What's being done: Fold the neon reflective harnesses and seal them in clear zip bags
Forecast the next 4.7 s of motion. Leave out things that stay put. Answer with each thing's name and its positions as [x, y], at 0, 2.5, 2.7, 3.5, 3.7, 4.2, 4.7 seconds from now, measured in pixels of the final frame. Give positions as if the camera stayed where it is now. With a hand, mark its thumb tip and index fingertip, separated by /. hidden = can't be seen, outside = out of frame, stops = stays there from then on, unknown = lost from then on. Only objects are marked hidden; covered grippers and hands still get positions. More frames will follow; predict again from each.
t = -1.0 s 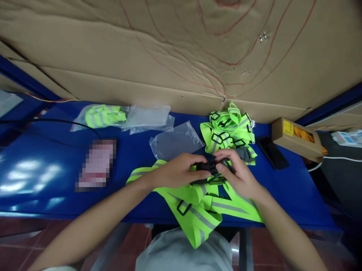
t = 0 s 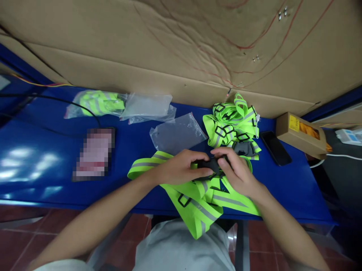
neon reflective harness: [201, 190] [201, 188] [202, 189] [208, 192] [218, 189] [210, 191] [207, 196]
right hand: [219, 163]/[210, 153] [217, 164]/[220, 136] [220, 155]/[218, 154] [207, 177]/[204, 152] [216, 165]/[213, 154] [220, 154]/[216, 160] [206, 185]/[199, 158]

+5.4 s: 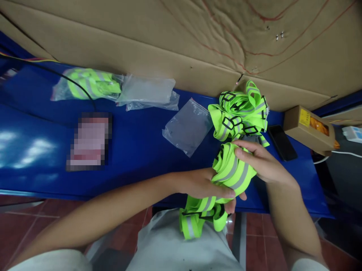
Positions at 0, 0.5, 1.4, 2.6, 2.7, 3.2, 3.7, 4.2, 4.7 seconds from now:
neon reflective harness: [219, 184] [214, 190] [216, 161] [208, 145] [204, 140] [198, 127] [194, 125] [179, 115] [173, 108]
left hand: [242, 196]/[246, 205] [240, 191]/[242, 191] [233, 175]/[224, 172] [225, 146]/[216, 131] [222, 140]/[213, 126] [206, 122]/[204, 112] [207, 124]/[205, 106] [193, 105]/[190, 98] [181, 95]/[178, 87]
right hand: [231, 149]/[224, 149] [214, 175]/[208, 151] [232, 142]/[227, 147] [217, 154]/[224, 131] [219, 151]/[222, 137] [237, 150]/[229, 144] [229, 144]/[218, 144] [207, 155]/[208, 154] [199, 171]/[205, 173]

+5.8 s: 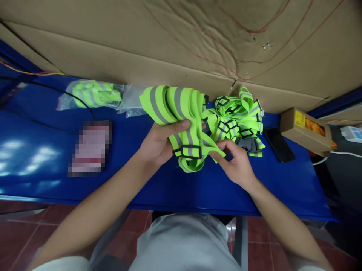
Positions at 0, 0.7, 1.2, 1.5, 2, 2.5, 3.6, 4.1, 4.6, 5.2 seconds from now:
neon reflective harness: [181, 122] [216, 161] [213, 164] [224, 173] [218, 169] [211, 168] [219, 158] [215, 160] [226, 152] [228, 167]
left hand: [193, 121]/[191, 107] [228, 168]/[225, 152] [228, 171]/[227, 157] [235, 200]/[243, 200] [224, 200]/[228, 197] [224, 196]/[229, 187] [223, 184]/[223, 173] [223, 188]/[218, 182] [227, 168]/[212, 176] [224, 186]/[210, 178]
right hand: [210, 153]/[215, 154] [214, 165]/[218, 141] [212, 162]/[216, 138] [226, 152]/[228, 138] [216, 148]/[209, 145] [207, 166]/[206, 144] [223, 142]/[212, 143] [211, 169]/[209, 143] [220, 153]/[226, 136] [233, 152]/[215, 154]

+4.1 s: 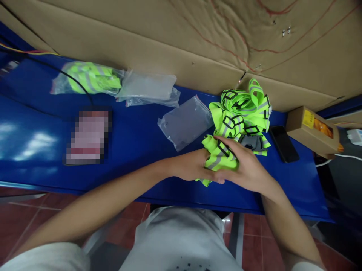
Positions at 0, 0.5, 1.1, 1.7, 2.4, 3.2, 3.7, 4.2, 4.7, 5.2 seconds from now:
neon reflective harness: [219, 157] [232, 149] [234, 164] [235, 134] [230, 140] [257, 127] [245, 131] [233, 136] [222, 152] [216, 164]
clear zip bag: [185, 123] [185, 123] [185, 123] [185, 123] [185, 123] [174, 129] [169, 135] [171, 161] [177, 147] [178, 157]
left hand: [227, 185]/[221, 179] [232, 165]/[215, 173] [230, 185]/[213, 175] [225, 148]/[221, 132] [227, 147]/[216, 136] [208, 142]/[198, 128] [184, 165]/[204, 130] [191, 192]/[211, 147] [202, 165]/[214, 131] [205, 180]/[219, 137]
right hand: [215, 166]/[214, 138] [225, 149]/[233, 131] [240, 150]/[220, 150] [231, 136]/[239, 126] [220, 150]/[226, 133] [249, 126]/[254, 114] [237, 132]/[241, 119] [227, 137]/[229, 125] [219, 155]/[216, 138] [212, 169]/[209, 151]

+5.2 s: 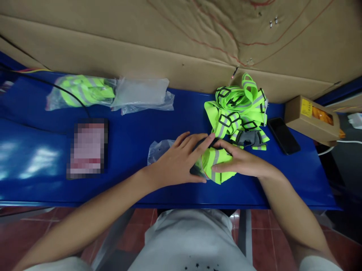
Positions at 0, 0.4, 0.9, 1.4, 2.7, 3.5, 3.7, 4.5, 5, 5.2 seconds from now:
neon reflective harness: [216, 163] [214, 158] [215, 160] [216, 164] [212, 168] [209, 154] [205, 155] [204, 161] [161, 161] [169, 164]
clear zip bag: [176, 160] [174, 156] [179, 160] [184, 160] [179, 175] [178, 166] [176, 168] [172, 159] [175, 168] [177, 175]
left hand: [207, 180]/[215, 136] [206, 172]/[213, 136] [210, 174]/[212, 135] [211, 179]/[212, 136] [214, 183]/[210, 151] [209, 167]/[216, 132] [211, 168]/[213, 128] [211, 163]/[216, 135] [209, 160]/[218, 137] [214, 164]/[228, 144]
right hand: [212, 169]/[208, 150] [209, 163]/[208, 142] [214, 160]/[209, 148] [212, 158]/[209, 156] [208, 163]/[207, 162] [208, 155]/[209, 147] [207, 154]/[203, 147] [203, 159]/[208, 148] [206, 182]/[197, 165] [207, 193]/[201, 177]

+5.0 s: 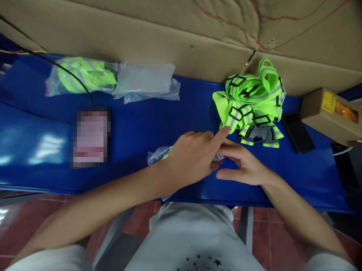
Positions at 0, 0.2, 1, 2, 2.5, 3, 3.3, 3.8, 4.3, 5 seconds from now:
neon reflective harness: [166, 155] [174, 158] [192, 163] [198, 161] [195, 162] [197, 167] [197, 167] [197, 173] [201, 170] [198, 176]
clear zip bag: [182, 164] [184, 171] [195, 158] [200, 156] [199, 157] [201, 162] [200, 163] [200, 167] [205, 169] [203, 171]
left hand: [216, 156]/[228, 131] [222, 160]/[239, 140] [218, 148]/[214, 134] [202, 124]/[211, 133] [200, 127]/[208, 133] [203, 135]/[212, 141] [202, 136]/[212, 142] [209, 144]/[216, 142] [216, 176]/[221, 141] [216, 162]/[222, 145]
right hand: [215, 180]/[205, 161] [215, 191]/[209, 173] [226, 152]/[224, 149] [227, 148]/[226, 140] [227, 155]/[229, 156] [223, 159]/[224, 160] [224, 158]/[229, 161] [226, 163]/[228, 162] [227, 164]/[228, 163] [225, 163]/[227, 163]

